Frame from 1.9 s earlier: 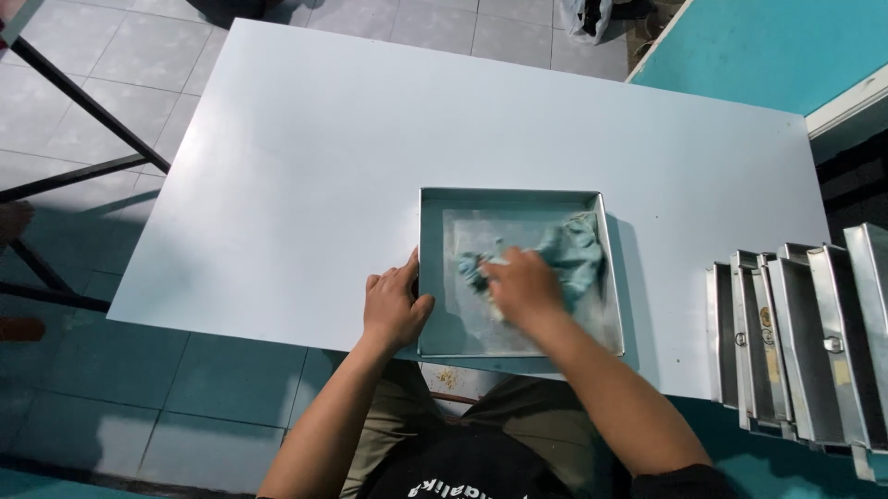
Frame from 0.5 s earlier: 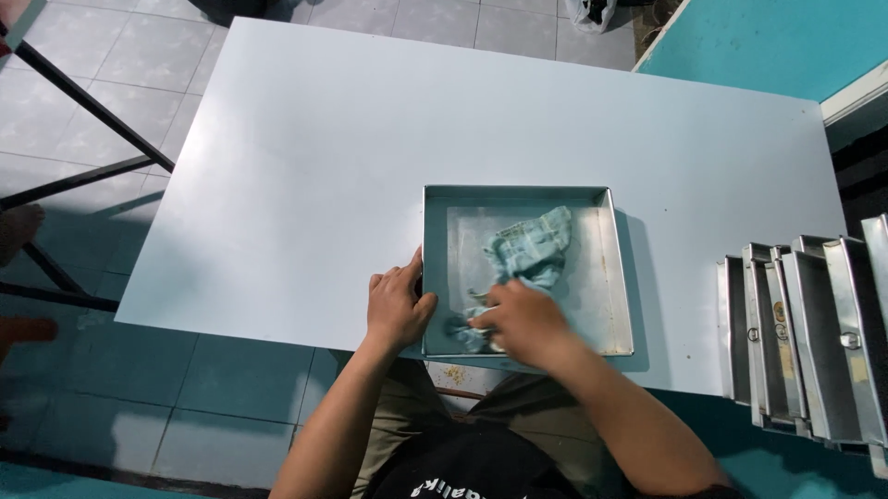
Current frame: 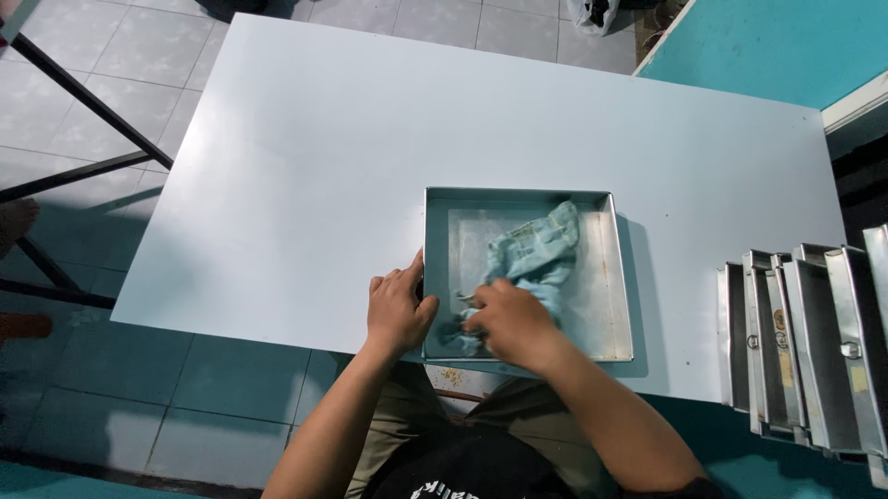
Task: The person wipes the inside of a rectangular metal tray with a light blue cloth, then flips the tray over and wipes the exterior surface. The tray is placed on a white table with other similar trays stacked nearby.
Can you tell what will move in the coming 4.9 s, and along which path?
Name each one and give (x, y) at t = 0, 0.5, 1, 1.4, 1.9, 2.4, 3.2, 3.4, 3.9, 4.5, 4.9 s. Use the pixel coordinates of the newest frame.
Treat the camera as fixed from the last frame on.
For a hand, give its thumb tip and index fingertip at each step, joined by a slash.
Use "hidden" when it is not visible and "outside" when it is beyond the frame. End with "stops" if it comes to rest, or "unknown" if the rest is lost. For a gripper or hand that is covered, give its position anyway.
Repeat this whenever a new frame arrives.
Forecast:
light blue cloth: (527, 263) (521, 265) (517, 261) (503, 263) (507, 254) (519, 230) (501, 253) (506, 250) (499, 232) (509, 259) (509, 260)
left hand: (429, 297)/(423, 253) (427, 298)/(423, 254) (429, 299)/(422, 253) (430, 297)/(424, 254) (434, 296)/(426, 251) (431, 307)/(426, 253) (429, 301)/(420, 255) (429, 303)/(423, 257) (424, 303)/(420, 258) (433, 304)/(413, 255) (462, 354)/(417, 301)
right hand: (492, 339)/(476, 334) (518, 344)/(502, 339) (487, 338)/(471, 345) (488, 344)/(474, 342) (460, 325)/(450, 315) (447, 220)/(444, 215) (457, 298)/(457, 292) (455, 260)/(457, 257) (443, 199)/(443, 208) (442, 275)/(454, 269) (451, 280)/(443, 273)

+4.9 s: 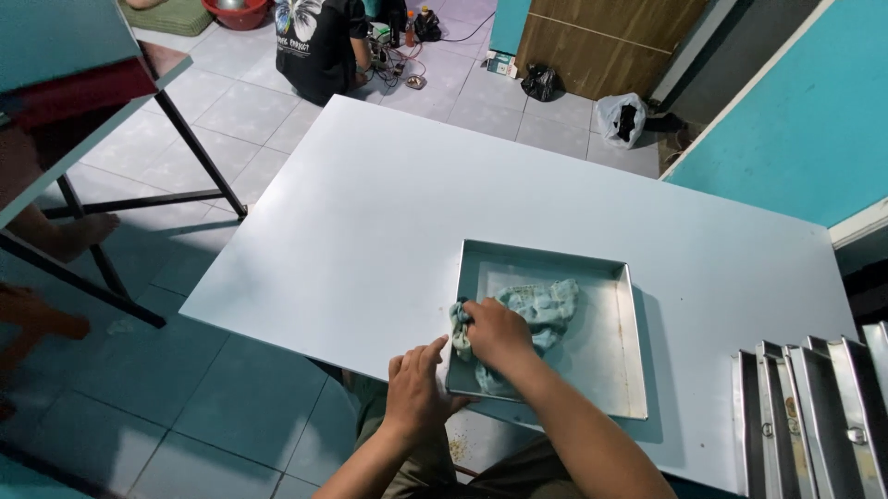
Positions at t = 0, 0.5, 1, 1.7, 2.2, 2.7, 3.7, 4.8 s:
light blue cloth: (531, 315) (531, 320) (541, 322) (547, 316) (542, 292) (534, 297) (547, 290) (564, 281)
rectangular metal tray: (545, 328) (549, 325) (555, 329) (539, 329) (529, 319) stops
left hand: (478, 397)/(443, 338) (466, 396)/(447, 347) (472, 396)/(457, 355) (482, 404)/(479, 391) (498, 407)/(469, 400) (500, 397)/(467, 400) stops
right hand: (476, 325)/(469, 319) (484, 374)/(473, 380) (489, 367)/(467, 357) (488, 356)/(484, 325) (518, 277)/(520, 266) (465, 318)/(468, 304) (515, 305)/(517, 288) (539, 276)/(551, 274)

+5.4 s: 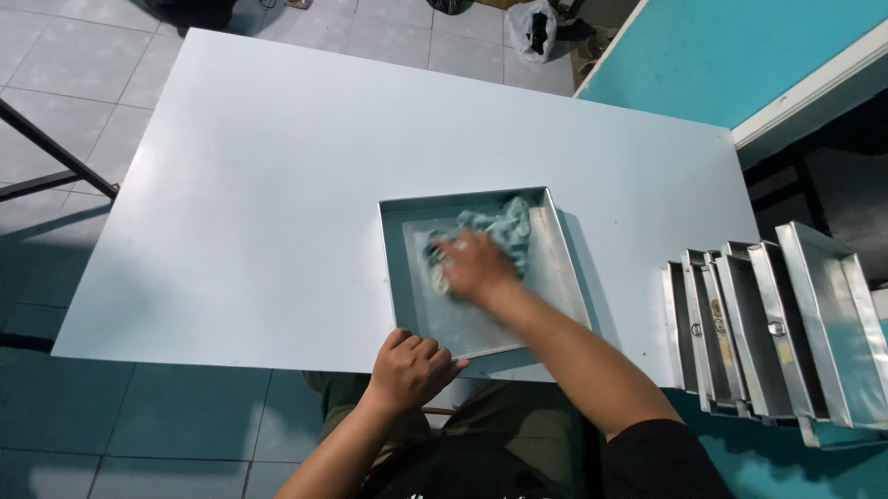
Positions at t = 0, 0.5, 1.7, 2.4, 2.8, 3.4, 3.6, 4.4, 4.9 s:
light blue cloth: (486, 240) (493, 247) (460, 288) (518, 284) (474, 290) (519, 291) stops
right hand: (445, 262)/(432, 243) (498, 264)/(520, 224) (468, 304)/(490, 290) (540, 295)/(559, 288) (489, 312)/(508, 296) (543, 307)/(564, 300) (539, 308)/(558, 305) stops

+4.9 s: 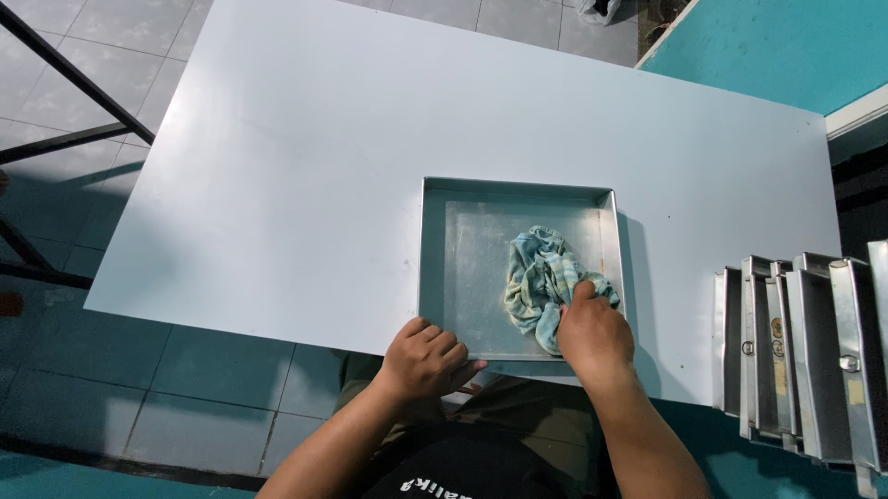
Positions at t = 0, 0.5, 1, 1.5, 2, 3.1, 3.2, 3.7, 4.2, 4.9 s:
light blue cloth: (545, 284) (544, 284) (539, 282) (527, 282) (477, 283) (519, 253) (537, 245) (449, 275) (508, 241) (461, 279)
left hand: (481, 361)/(457, 357) (480, 363)/(456, 357) (490, 364)/(452, 363) (488, 360)/(448, 361) (488, 362)/(451, 361) (486, 362)/(450, 362) (486, 362)/(452, 364) (484, 360)/(452, 360) (490, 379)/(449, 366) (428, 335)/(408, 286)
right hand: (565, 303)/(587, 302) (564, 304)/(584, 303) (556, 307)/(583, 292) (538, 309)/(561, 284) (525, 313)/(524, 288) (566, 258)/(586, 237) (577, 247)/(600, 232) (462, 307)/(472, 286) (533, 250)/(555, 229) (428, 279)/(438, 229)

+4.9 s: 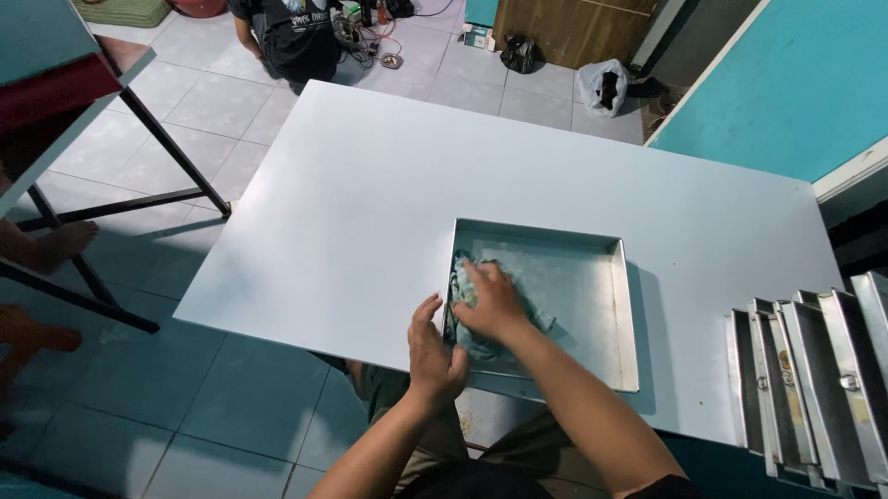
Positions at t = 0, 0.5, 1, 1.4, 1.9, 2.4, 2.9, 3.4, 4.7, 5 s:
light blue cloth: (486, 308) (506, 317) (552, 338) (528, 322) (547, 329) (588, 335) (585, 336) (581, 325) (574, 282) (548, 271)
rectangular metal tray: (541, 302) (530, 288) (539, 297) (554, 312) (552, 308) (555, 309) (552, 309) (547, 304) stops
left hand: (456, 350)/(441, 304) (467, 339)/(452, 305) (484, 337)/(464, 318) (490, 343)/(470, 314) (488, 346)/(467, 313) (508, 365)/(480, 336) (548, 382)/(532, 379) (539, 372)/(530, 380) (555, 390)/(529, 383) (555, 388)/(533, 382)
right hand: (457, 306)/(466, 264) (477, 350)/(474, 355) (572, 350)/(546, 368) (465, 349)/(474, 358) (535, 364)/(517, 374) (584, 372)/(562, 387) (594, 369)/(562, 340) (566, 350)/(586, 330) (571, 290)/(585, 268) (553, 272)/(560, 256)

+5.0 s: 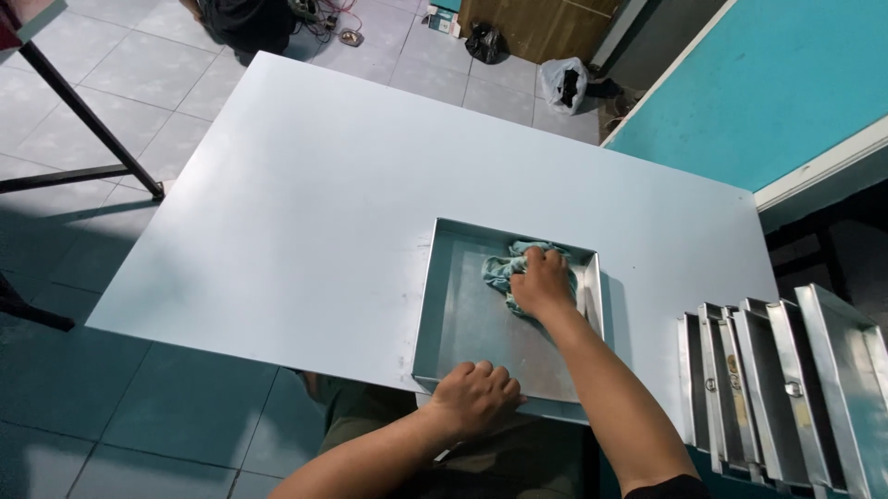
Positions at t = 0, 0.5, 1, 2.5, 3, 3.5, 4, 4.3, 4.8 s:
light blue cloth: (516, 274) (454, 261) (448, 265) (446, 273) (441, 317) (447, 354) (493, 357) (555, 365) (554, 351)
left hand: (525, 398)/(502, 392) (523, 394)/(500, 394) (517, 389)/(498, 398) (519, 387)/(498, 393) (511, 407)/(512, 384) (468, 389)/(440, 324) (472, 388)/(445, 328) (475, 391)/(447, 336) (513, 396)/(489, 376)
right hand: (522, 276)/(528, 259) (455, 266)/(453, 250) (441, 265)/(435, 256) (438, 281)/(444, 244) (446, 335)/(440, 272) (447, 368)/(428, 344) (487, 369)/(465, 369) (570, 375)/(542, 382) (550, 380)/(576, 340)

